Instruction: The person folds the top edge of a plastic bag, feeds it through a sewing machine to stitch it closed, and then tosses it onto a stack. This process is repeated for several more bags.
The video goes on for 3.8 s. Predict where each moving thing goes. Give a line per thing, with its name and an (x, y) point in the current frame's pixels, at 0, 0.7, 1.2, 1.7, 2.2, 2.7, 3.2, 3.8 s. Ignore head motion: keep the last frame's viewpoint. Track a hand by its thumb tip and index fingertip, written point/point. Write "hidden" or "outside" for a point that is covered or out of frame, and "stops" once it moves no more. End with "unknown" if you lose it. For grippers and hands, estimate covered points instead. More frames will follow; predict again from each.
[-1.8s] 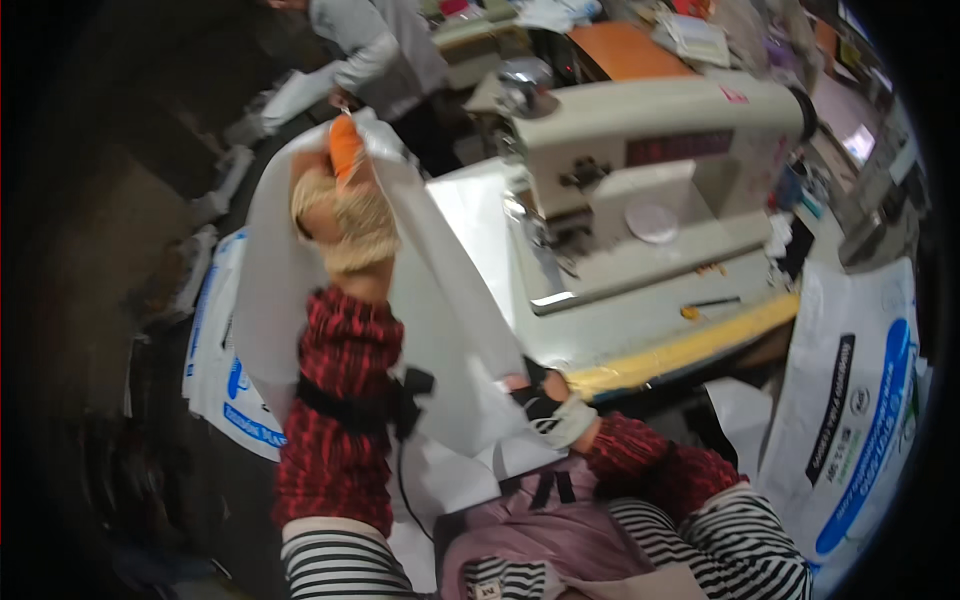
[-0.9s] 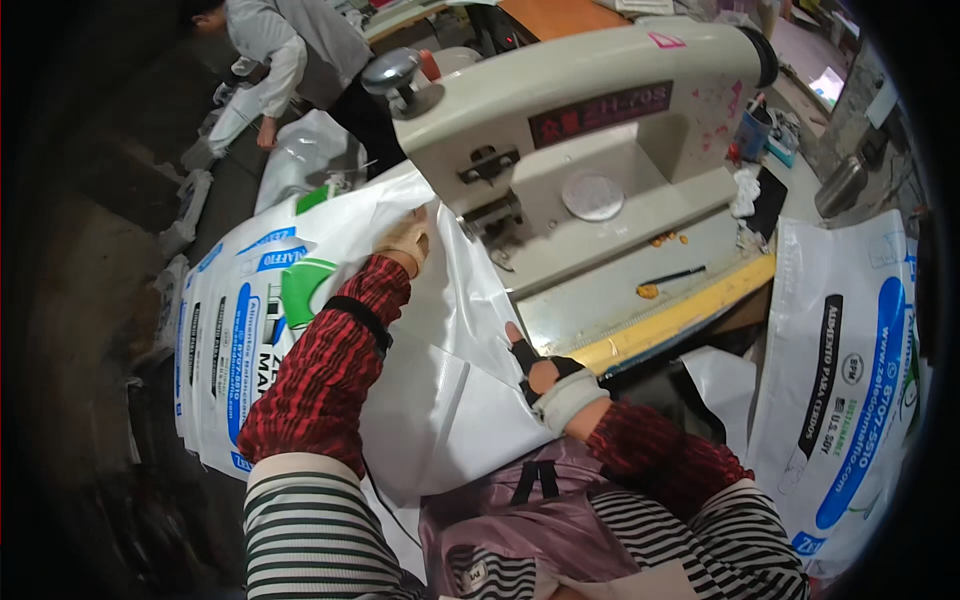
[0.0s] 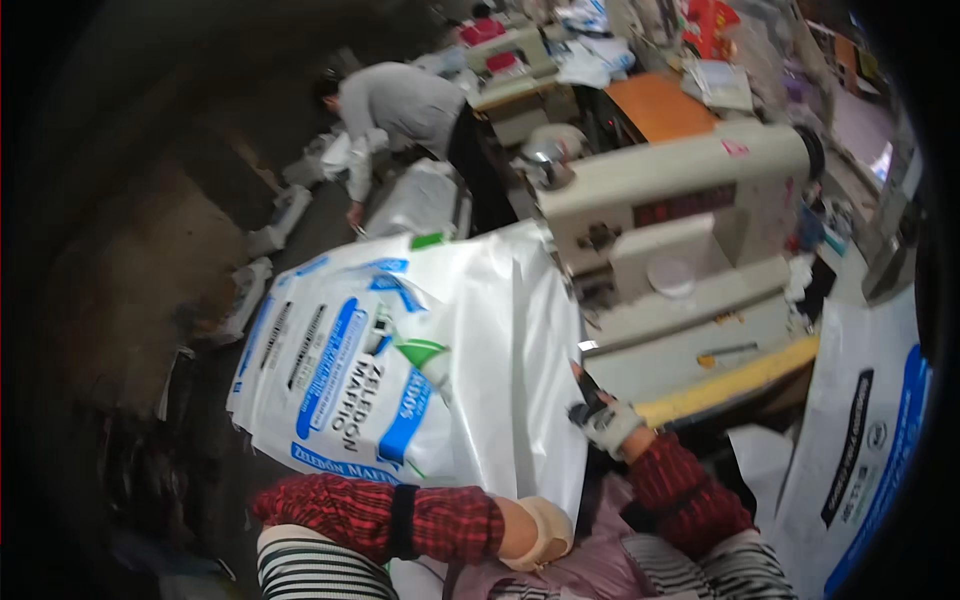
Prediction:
white printed plastic feed bag: (435, 367) (465, 386) (463, 374) (470, 361) (466, 368) (477, 348) (461, 363) (471, 365)
left hand: (532, 559)/(536, 547) (567, 547)/(562, 535) (562, 527)/(563, 511) (511, 481)/(504, 467) (586, 511)/(593, 502) (539, 462)/(505, 445) (578, 511)/(579, 498) (566, 522)/(564, 510)
right hand: (584, 406)/(574, 394) (572, 397)/(570, 377) (577, 462)/(575, 449) (580, 456)/(589, 443) (579, 468)/(578, 459) (584, 447)/(586, 423) (571, 433)/(574, 417) (575, 426)/(578, 377)

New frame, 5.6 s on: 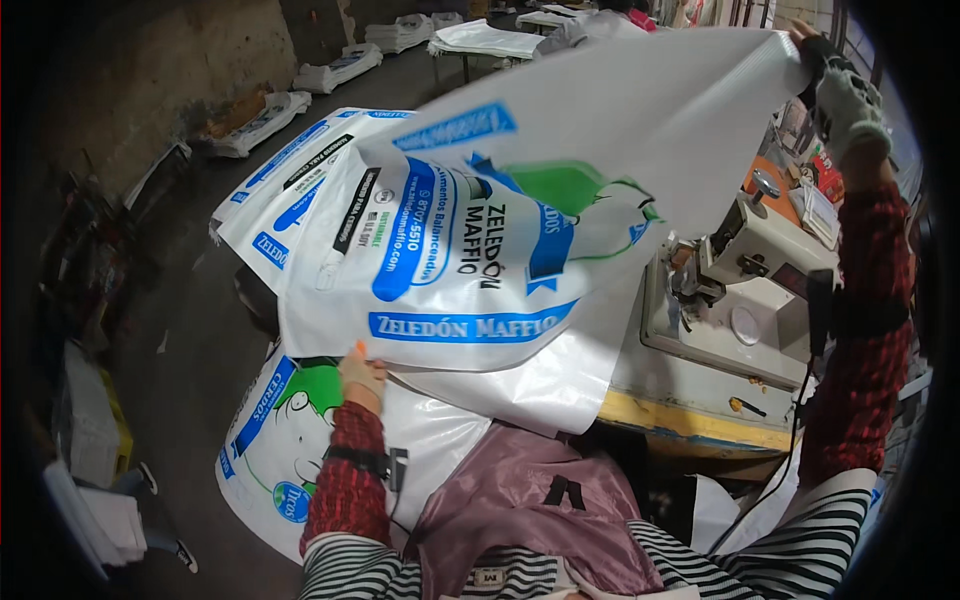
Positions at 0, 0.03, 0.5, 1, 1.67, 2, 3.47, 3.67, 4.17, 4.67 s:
white printed plastic feed bag: (518, 225) (500, 225) (298, 385) (241, 478) (288, 462) (299, 466) (336, 450) (392, 431) stops
white printed plastic feed bag: (540, 375) (540, 375) (540, 375) (540, 375) (540, 375) (540, 375) (540, 375) (540, 375) (477, 257) (503, 260)
left hand: (355, 343)/(364, 350) (342, 344)/(349, 351) (87, 466)/(109, 433) (236, 581)/(233, 577) (288, 576)/(285, 570) (285, 567)/(295, 572) (372, 587)/(360, 576) (395, 502)/(384, 500) (568, 351)/(561, 319) (457, 261)/(456, 255)
right hand: (795, 90)/(793, 91) (805, 96)/(803, 97) (552, 186)/(559, 180) (455, 382)/(444, 371) (497, 412)/(500, 406) (513, 409)/(512, 403) (501, 420)/(502, 417) (530, 439)/(529, 435) (552, 481)/(544, 473) (598, 294)/(639, 258)

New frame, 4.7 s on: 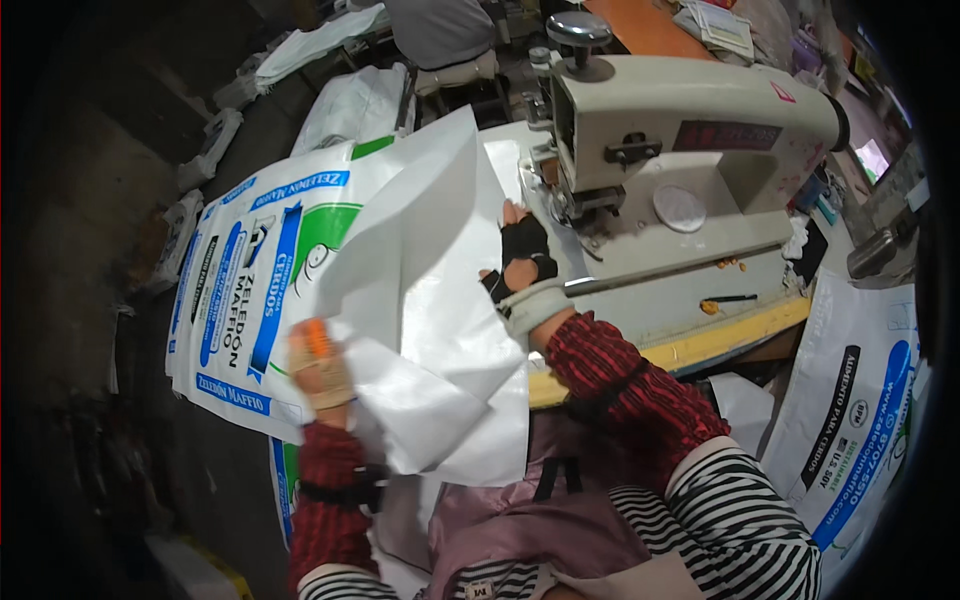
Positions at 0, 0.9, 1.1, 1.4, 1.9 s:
white printed plastic feed bag: (367, 292) (384, 273) (423, 304) (423, 334) (424, 292)
left hand: (316, 331)/(312, 324) (318, 20)/(338, 17) (487, 146)/(477, 137) (559, 225)/(552, 219) (500, 254)/(478, 250)
right hand: (487, 271)/(514, 207) (465, 328)/(477, 302) (570, 370)/(571, 341) (618, 421)/(629, 361) (575, 322)/(574, 287)

